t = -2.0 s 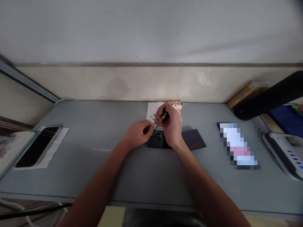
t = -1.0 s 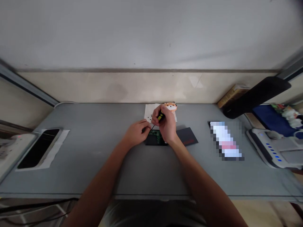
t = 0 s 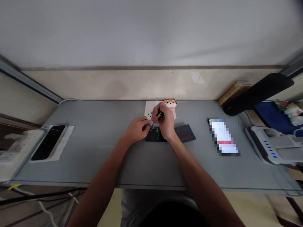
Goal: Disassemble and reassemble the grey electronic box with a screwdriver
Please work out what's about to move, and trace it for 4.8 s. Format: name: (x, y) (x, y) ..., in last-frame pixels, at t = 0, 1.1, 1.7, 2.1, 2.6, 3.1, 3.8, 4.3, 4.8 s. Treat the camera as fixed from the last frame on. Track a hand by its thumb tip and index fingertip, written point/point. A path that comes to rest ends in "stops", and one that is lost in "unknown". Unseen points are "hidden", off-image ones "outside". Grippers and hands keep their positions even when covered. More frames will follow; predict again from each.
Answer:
black and yellow screwdriver: (159, 116) (159, 117) (161, 116) (159, 117) (160, 117) (162, 117) (166, 113) (162, 116) (173, 110)
left hand: (148, 125)/(150, 129) (148, 125)/(150, 129) (149, 125)/(151, 129) (149, 125)/(151, 128) (148, 125)/(150, 129) (148, 125)/(151, 128) (148, 126)/(152, 125) (146, 125)/(151, 126) (154, 124)/(154, 126)
right hand: (160, 103)/(157, 115) (159, 105)/(156, 116) (163, 101)/(160, 114) (161, 102)/(158, 115) (161, 101)/(159, 114) (165, 99)/(162, 113) (167, 100)/(165, 113) (165, 102)/(163, 113) (182, 95)/(178, 109)

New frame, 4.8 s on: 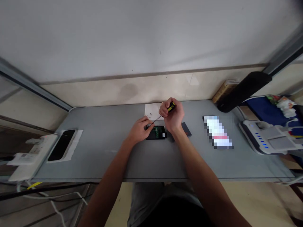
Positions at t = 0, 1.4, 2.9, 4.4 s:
black and yellow screwdriver: (168, 109) (202, 104) (189, 144) (176, 149)
green circuit board: (159, 132) (158, 130) (164, 144) (162, 145)
dark grey box base: (156, 134) (155, 131) (153, 129) (153, 128)
grey box lid with red lettering: (185, 131) (185, 131) (175, 132) (171, 123)
left hand: (154, 124)/(154, 125) (162, 134)/(163, 124) (133, 131)/(138, 133) (143, 122)/(147, 128)
right hand: (174, 96)/(172, 108) (217, 90)/(208, 102) (180, 141)/(179, 134) (169, 144)/(166, 143)

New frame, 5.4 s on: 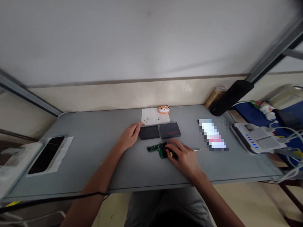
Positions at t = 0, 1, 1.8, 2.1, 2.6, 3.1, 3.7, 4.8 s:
black and yellow screwdriver: (175, 154) (173, 158) (172, 134) (164, 136) (164, 136) (163, 137) (172, 128) (171, 119)
green circuit board: (160, 150) (158, 152) (157, 124) (152, 130) (153, 131) (153, 133) (155, 131) (155, 131)
left hand: (139, 125)/(144, 125) (139, 125)/(142, 124) (139, 127)/(142, 125) (135, 127)/(139, 127) (138, 130)/(141, 129) (139, 130)/(141, 130) (139, 131)/(141, 132) (158, 140)/(161, 127)
right hand: (169, 148)/(164, 146) (162, 160)/(160, 150) (161, 133)/(161, 126) (155, 136)/(154, 131) (155, 137)/(152, 132) (157, 140)/(152, 130) (165, 125)/(161, 123) (172, 113)/(169, 119)

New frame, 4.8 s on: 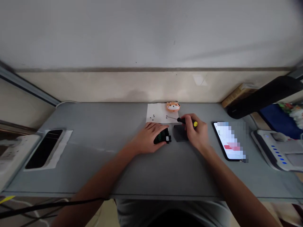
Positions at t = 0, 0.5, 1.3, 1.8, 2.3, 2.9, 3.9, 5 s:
black and yellow screwdriver: (183, 120) (183, 120) (190, 118) (186, 123) (187, 125) (183, 125) (181, 127) (179, 127)
left hand: (164, 142)/(169, 128) (164, 141)/(168, 128) (165, 140)/(164, 126) (160, 126)/(161, 128) (161, 128)/(161, 130) (168, 144)/(167, 124) (165, 140)/(168, 128) (166, 140)/(168, 127)
right hand: (186, 114)/(180, 120) (186, 113)/(180, 120) (202, 105)/(191, 116) (197, 108)/(186, 120) (195, 110)/(186, 122) (183, 121)/(182, 122) (183, 119)/(182, 123) (181, 122)/(180, 123)

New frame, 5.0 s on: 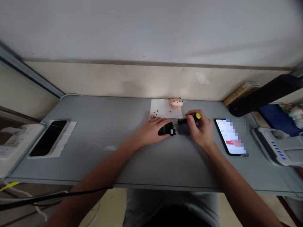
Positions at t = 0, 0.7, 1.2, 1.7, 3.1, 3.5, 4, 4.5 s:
black and yellow screwdriver: (184, 120) (180, 112) (184, 114) (184, 114) (184, 112) (185, 111) (188, 111) (186, 113)
left hand: (169, 135)/(172, 123) (170, 135)/(171, 123) (168, 136)/(169, 127) (170, 135)/(169, 129) (167, 134)/(168, 129) (167, 134)/(167, 130) (168, 134)/(169, 129) (168, 133)/(169, 128)
right hand: (187, 115)/(185, 117) (175, 101)/(175, 104) (186, 103)/(187, 111) (189, 102)/(187, 110) (193, 98)/(186, 107) (196, 96)/(185, 107) (201, 93)/(185, 103) (195, 97)/(185, 105)

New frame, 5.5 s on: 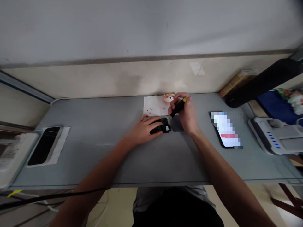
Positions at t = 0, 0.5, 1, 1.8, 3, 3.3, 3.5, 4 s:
black and yellow screwdriver: (177, 109) (177, 109) (175, 109) (180, 102) (175, 106) (174, 106) (173, 106) (170, 109)
left hand: (162, 131)/(163, 126) (160, 132)/(162, 127) (160, 132)/(164, 126) (161, 131)/(164, 126) (153, 118)/(155, 118) (153, 119)/(154, 120) (144, 119)/(149, 116) (147, 120)/(152, 122)
right hand: (185, 98)/(177, 104) (188, 96)/(175, 106) (181, 96)/(174, 102) (185, 94)/(181, 101) (184, 95)/(176, 104) (182, 96)/(174, 104) (180, 96)/(173, 104) (174, 100)/(170, 106)

